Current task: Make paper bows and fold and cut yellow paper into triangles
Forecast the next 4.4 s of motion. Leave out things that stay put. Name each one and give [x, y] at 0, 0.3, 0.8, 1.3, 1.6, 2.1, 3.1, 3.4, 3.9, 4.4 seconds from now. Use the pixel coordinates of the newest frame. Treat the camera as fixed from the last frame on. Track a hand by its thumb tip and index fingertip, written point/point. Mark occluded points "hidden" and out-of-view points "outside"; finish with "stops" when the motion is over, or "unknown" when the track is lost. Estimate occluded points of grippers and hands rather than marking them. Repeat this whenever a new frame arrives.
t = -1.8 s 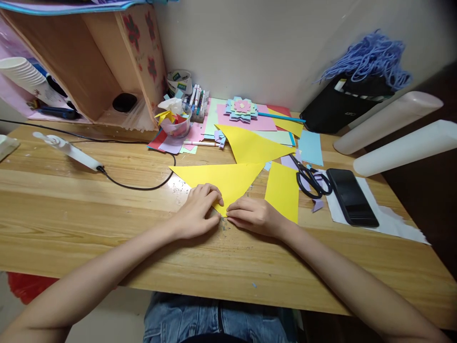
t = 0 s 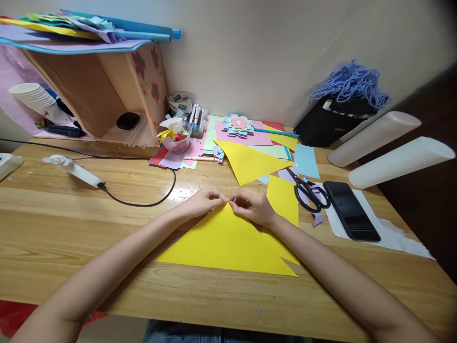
yellow paper triangle: [227, 242] [228, 241] [229, 238] [229, 235] [230, 236] [230, 238] [232, 232] [262, 181] [229, 187] [228, 187]
left hand: [227, 203]/[228, 208] [228, 200]/[229, 207] [229, 200]/[230, 206] [229, 200]/[231, 203] [229, 202]/[232, 205] [229, 202]/[228, 206] [229, 198]/[229, 199] [235, 173]/[245, 169] [222, 214]/[226, 215] [229, 219]/[226, 220]
right hand: [233, 203]/[231, 204] [234, 203]/[231, 203] [231, 201]/[232, 200] [232, 200]/[232, 199] [232, 201]/[234, 200] [232, 202]/[233, 201] [237, 197]/[237, 198] [286, 171]/[284, 171] [241, 220]/[236, 223] [238, 218]/[236, 220]

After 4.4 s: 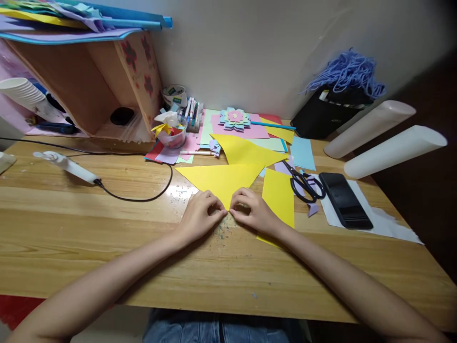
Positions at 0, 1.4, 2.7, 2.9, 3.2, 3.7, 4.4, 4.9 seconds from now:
yellow paper triangle: [224, 180] [225, 180] [228, 182] [228, 187] [228, 191] stops
right hand: [235, 210]/[233, 212] [238, 214]/[235, 216] [237, 210]/[235, 210] [237, 212]/[236, 214] [240, 212]/[236, 213] [245, 216]/[234, 214] [239, 216]/[236, 214] [236, 214]/[237, 215]

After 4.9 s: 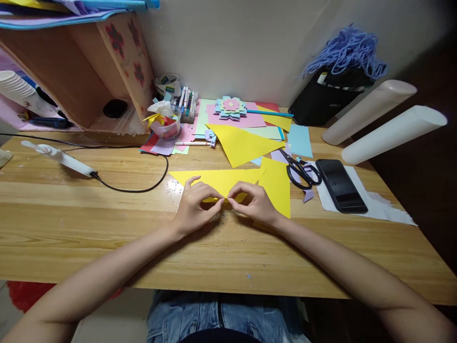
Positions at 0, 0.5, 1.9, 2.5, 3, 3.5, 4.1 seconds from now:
left hand: [222, 200]/[222, 203] [221, 201]/[221, 204] [221, 214]/[217, 217] [215, 211]/[216, 212] [218, 211]/[218, 210] [215, 211]/[218, 207] [222, 219]/[220, 209]
right hand: [230, 201]/[231, 201] [232, 201]/[232, 204] [228, 215]/[228, 215] [226, 212]/[228, 210] [229, 217]/[223, 220] [237, 216]/[236, 224] [231, 212]/[230, 216]

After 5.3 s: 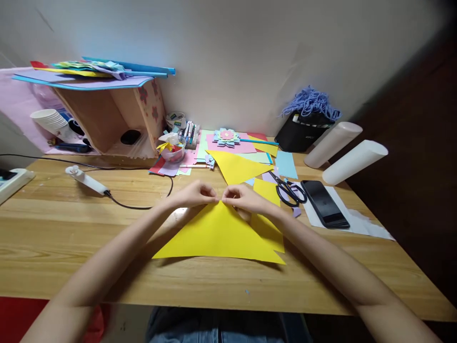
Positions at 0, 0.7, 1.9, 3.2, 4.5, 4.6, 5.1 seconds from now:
yellow paper triangle: [220, 234] [220, 234] [221, 233] [232, 203] [223, 193] stops
left hand: [219, 201]/[217, 204] [216, 204]/[216, 205] [216, 206]/[210, 210] [222, 212]/[226, 217] [223, 213]/[219, 214] stops
right hand: [222, 201]/[224, 203] [225, 204]/[223, 207] [228, 206]/[232, 212] [247, 216]/[238, 221] [229, 215]/[234, 215] [228, 215]/[235, 214] [229, 215]/[230, 215]

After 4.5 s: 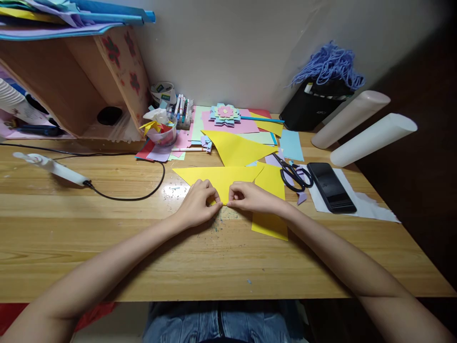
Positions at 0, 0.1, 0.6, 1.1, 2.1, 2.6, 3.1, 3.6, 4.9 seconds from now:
yellow paper triangle: [222, 180] [222, 180] [221, 179] [220, 179] [219, 179] [221, 180] [221, 180] [221, 178] [224, 216]
left hand: [222, 203]/[218, 203] [223, 203]/[217, 203] [225, 203]/[216, 204] [220, 203]/[214, 202] [215, 203]/[215, 198] [211, 204]/[216, 198] [222, 203]/[219, 199] [223, 200]/[219, 200] [218, 191]/[217, 192]
right hand: [229, 204]/[234, 204] [228, 204]/[236, 203] [229, 204]/[230, 204] [231, 201]/[237, 209] [232, 204]/[231, 208] [237, 206]/[242, 211] [233, 203]/[234, 204] [234, 197]/[233, 199] [231, 189]/[229, 192]

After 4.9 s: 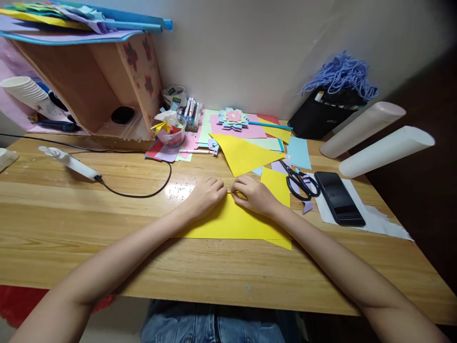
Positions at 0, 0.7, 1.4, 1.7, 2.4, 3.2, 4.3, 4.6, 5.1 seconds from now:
yellow paper triangle: [227, 219] [230, 222] [231, 221] [230, 220] [230, 219] [219, 185] stops
left hand: [222, 194]/[221, 194] [222, 209]/[223, 204] [222, 207]/[224, 198] [221, 200]/[220, 202] [225, 194]/[226, 194] [224, 205]/[228, 206] [228, 207]/[225, 211] [227, 210]/[227, 213] [225, 208]/[221, 212]
right hand: [235, 192]/[234, 196] [239, 195]/[237, 198] [244, 201]/[232, 195] [243, 198]/[237, 198] [238, 195]/[239, 196] [241, 200]/[237, 195] [239, 206]/[235, 208] [238, 209]/[234, 210] [235, 206]/[235, 207]

